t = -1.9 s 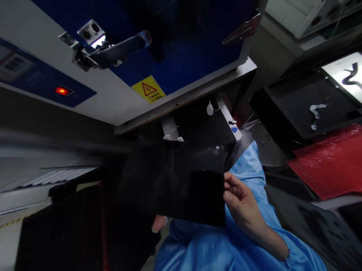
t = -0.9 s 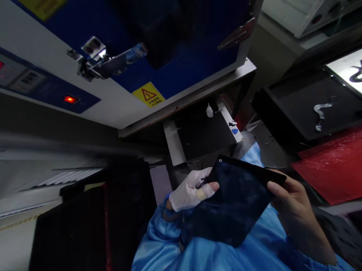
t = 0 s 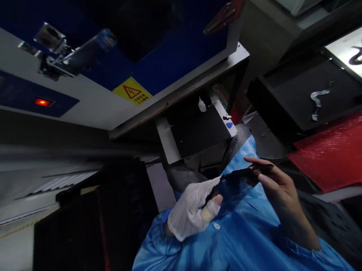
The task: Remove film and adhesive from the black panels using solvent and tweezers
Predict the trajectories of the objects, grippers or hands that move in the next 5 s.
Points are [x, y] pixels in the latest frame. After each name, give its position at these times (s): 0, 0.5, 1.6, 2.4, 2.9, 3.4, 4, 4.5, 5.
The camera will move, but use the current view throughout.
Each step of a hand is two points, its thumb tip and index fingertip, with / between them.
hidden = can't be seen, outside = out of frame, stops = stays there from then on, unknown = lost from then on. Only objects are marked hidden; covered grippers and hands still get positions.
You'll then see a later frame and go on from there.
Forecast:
black tablet panel: [238, 188] [231, 190] [233, 199] [218, 191] [212, 188] [221, 191] [220, 192] stops
small white squeeze bottle: [202, 105] [202, 105] [202, 105] [202, 105] [205, 112] [218, 138] [247, 196] [250, 200] [254, 203]
left hand: [223, 195]/[234, 184] [216, 195]/[222, 182] [224, 209]/[236, 198] [205, 186]/[207, 184] [201, 188]/[198, 191] [208, 196]/[209, 192] [207, 197]/[207, 196] [207, 196]/[207, 194] [207, 195]/[205, 198]
right hand: [254, 171]/[244, 159] [240, 180]/[237, 166] [228, 186]/[238, 198] [202, 123]/[207, 112] [200, 117]/[200, 111] unknown

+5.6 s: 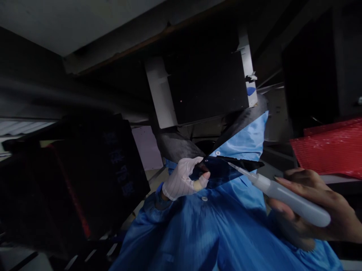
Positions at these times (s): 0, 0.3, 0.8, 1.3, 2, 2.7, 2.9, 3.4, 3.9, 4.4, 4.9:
black tablet panel: [223, 170] [221, 169] [218, 166] [213, 165] [210, 165] [209, 163] [209, 163] [209, 163] [201, 160] [214, 170] [208, 177]
small white squeeze bottle: [288, 198] [288, 195] [291, 189] [299, 188] [304, 188] [304, 188] [303, 186] [301, 184] [236, 87] [221, 75] [221, 75]
left hand: [208, 170]/[205, 174] [206, 168]/[203, 171] [204, 164]/[197, 170] [200, 161]/[194, 166] [199, 160]/[193, 164] [197, 159]/[192, 164] [197, 159]/[192, 165] [197, 158]/[192, 164] [183, 161]/[182, 169] [199, 171]/[205, 167] [200, 178]/[208, 178]
right hand: [254, 189]/[269, 174] [262, 190]/[270, 174] [271, 182]/[273, 174] [283, 181]/[282, 175] [282, 180]/[294, 175] [286, 180]/[295, 176] [286, 182]/[289, 174] [288, 181]/[293, 169] [227, 96]/[237, 87] [227, 108]/[230, 106] [205, 173]/[211, 179]

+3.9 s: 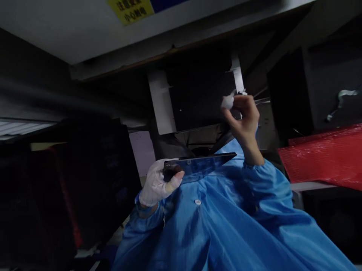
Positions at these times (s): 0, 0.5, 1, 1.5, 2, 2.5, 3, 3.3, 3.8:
black tablet panel: [198, 166] [209, 175] [204, 181] [188, 182] [187, 182] [186, 181] [185, 180] [183, 180] [176, 180]
small white squeeze bottle: [228, 102] [217, 90] stops
left hand: [182, 166]/[180, 174] [195, 176]/[201, 172] [196, 183]/[203, 182] [186, 177]/[183, 192] [186, 177]/[178, 193] [185, 175]/[175, 191] [185, 174]/[175, 190] [182, 173]/[174, 191] [185, 179]/[183, 181]
right hand: [221, 109]/[229, 102] [221, 120]/[224, 117] [202, 177]/[207, 182] [180, 177]/[196, 186] [176, 178]/[196, 186] [175, 178]/[196, 185] [174, 175]/[195, 184] [174, 174]/[194, 184] [169, 173]/[185, 180]

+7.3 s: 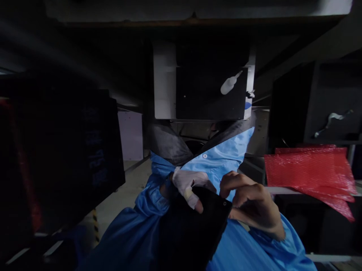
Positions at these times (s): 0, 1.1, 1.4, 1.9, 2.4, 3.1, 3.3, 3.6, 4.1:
black tablet panel: [195, 230] [196, 230] [196, 231] [196, 230] [195, 230] [195, 231] [194, 230] [193, 229] [191, 161]
right hand: [225, 216]/[230, 206] [221, 212]/[229, 215] [220, 210]/[230, 216] [218, 207]/[231, 215] [222, 206]/[232, 214] [221, 208]/[232, 214] [222, 209]/[231, 213] [222, 208]/[231, 211] [239, 205]/[211, 153]

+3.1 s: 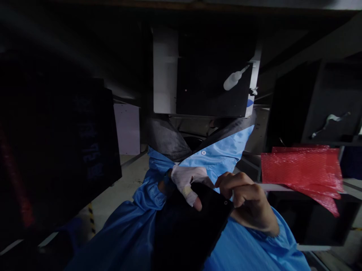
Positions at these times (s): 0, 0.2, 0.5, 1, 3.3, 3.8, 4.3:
black tablet panel: [194, 227] [194, 227] [193, 226] [192, 159] [212, 160] [207, 159] hidden
left hand: [190, 222]/[196, 200] [192, 222]/[197, 200] [194, 218]/[198, 198] [174, 133]/[172, 139] unknown
right hand: [221, 207]/[232, 212] [223, 207]/[231, 211] [223, 206]/[231, 209] [242, 205]/[213, 151] [226, 158]/[220, 158] [230, 153]/[223, 154] [235, 103]/[251, 85]

